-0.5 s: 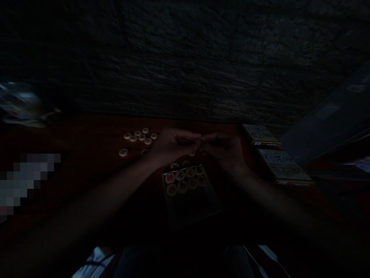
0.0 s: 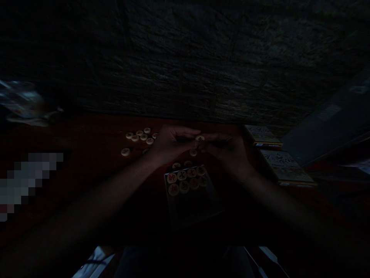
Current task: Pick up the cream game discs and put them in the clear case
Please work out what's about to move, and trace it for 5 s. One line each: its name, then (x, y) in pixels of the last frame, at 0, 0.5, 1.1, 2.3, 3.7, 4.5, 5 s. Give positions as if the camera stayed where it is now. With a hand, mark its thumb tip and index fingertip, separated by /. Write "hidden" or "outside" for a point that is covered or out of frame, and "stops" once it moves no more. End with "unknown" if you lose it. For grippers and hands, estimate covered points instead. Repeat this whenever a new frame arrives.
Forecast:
left hand: (203, 144)/(202, 134) (204, 141)/(203, 137) (204, 152)/(205, 138) (202, 141)/(201, 136) (200, 140)/(197, 137) (203, 144)/(203, 139) (201, 144)/(202, 136)

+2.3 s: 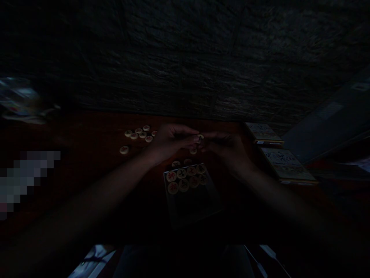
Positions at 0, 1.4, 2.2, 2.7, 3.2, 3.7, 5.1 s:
left hand: (202, 139)/(201, 134) (200, 138)/(197, 135) (203, 141)/(203, 137) (201, 141)/(202, 133) (204, 146)/(205, 136) (203, 145)/(203, 134) (205, 150)/(205, 141)
right hand: (199, 141)/(198, 138) (201, 141)/(201, 136) (198, 147)/(203, 142) (197, 140)/(200, 142) (200, 137)/(201, 145) (198, 143)/(199, 140) (198, 139)/(202, 148)

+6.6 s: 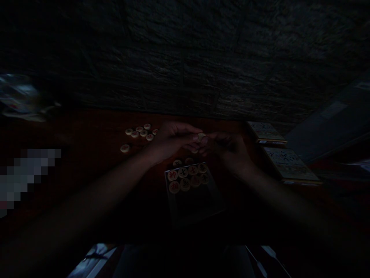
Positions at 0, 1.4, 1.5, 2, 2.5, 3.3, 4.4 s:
cream game disc with black character: (201, 137) (201, 137) (201, 137) (201, 141) (201, 142) (204, 177) (204, 178)
left hand: (202, 137)/(204, 133) (203, 137)/(203, 132) (202, 136)/(202, 131) (203, 138)/(203, 134) (198, 128)/(198, 132) (204, 140)/(204, 143) (204, 142)/(205, 145)
right hand: (202, 138)/(197, 141) (201, 143)/(197, 134) (202, 143)/(198, 134) (200, 146)/(198, 137) (198, 149)/(198, 142) (217, 182)/(202, 178) (220, 185)/(201, 184)

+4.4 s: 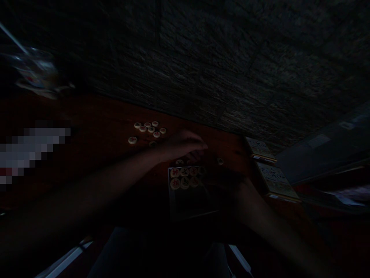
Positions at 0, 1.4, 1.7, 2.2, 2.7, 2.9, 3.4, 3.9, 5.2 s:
cream game disc with red character: hidden hidden (159, 150) (159, 150) (159, 150) (159, 150) (159, 150) (159, 150) (173, 136)
left hand: (208, 147)/(208, 150) (205, 137)/(205, 141) (177, 108)/(180, 116) (135, 72)/(149, 83) unknown
right hand: (216, 188)/(199, 185) (223, 175)/(208, 173) (206, 130)/(201, 131) (207, 136)/(201, 135) (203, 137)/(197, 136) (204, 138)/(198, 137) (205, 138)/(200, 138) (204, 139)/(198, 140) (212, 136)/(204, 133)

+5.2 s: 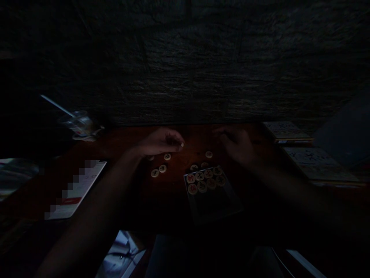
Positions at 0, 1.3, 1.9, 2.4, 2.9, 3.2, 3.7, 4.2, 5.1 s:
cream game disc with red character: (182, 144) (208, 141) stops
left hand: (182, 150)/(184, 146) (212, 143)/(214, 139) (209, 144)/(210, 135) (212, 143)/(213, 139) (212, 150)/(215, 140) (211, 149)/(212, 137) (210, 142)/(211, 136) (215, 149)/(217, 143) (211, 142)/(210, 136)
right hand: (220, 134)/(211, 133) (206, 137)/(208, 144) (205, 144)/(206, 139) (205, 140)/(207, 141) (204, 142)/(208, 143) (205, 140)/(205, 142) (205, 144)/(206, 140) (205, 139)/(209, 143) (205, 141)/(207, 140)

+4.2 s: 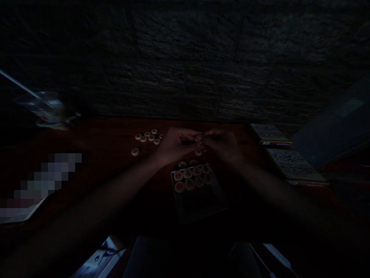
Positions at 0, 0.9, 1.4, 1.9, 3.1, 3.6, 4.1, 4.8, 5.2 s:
left hand: (205, 146)/(208, 140) (202, 139)/(201, 133) (200, 136)/(202, 134) (200, 134)/(201, 133) (201, 137)/(202, 132) (201, 139)/(202, 133) (202, 141)/(201, 134) (205, 141)/(204, 136) (201, 135)/(201, 131)

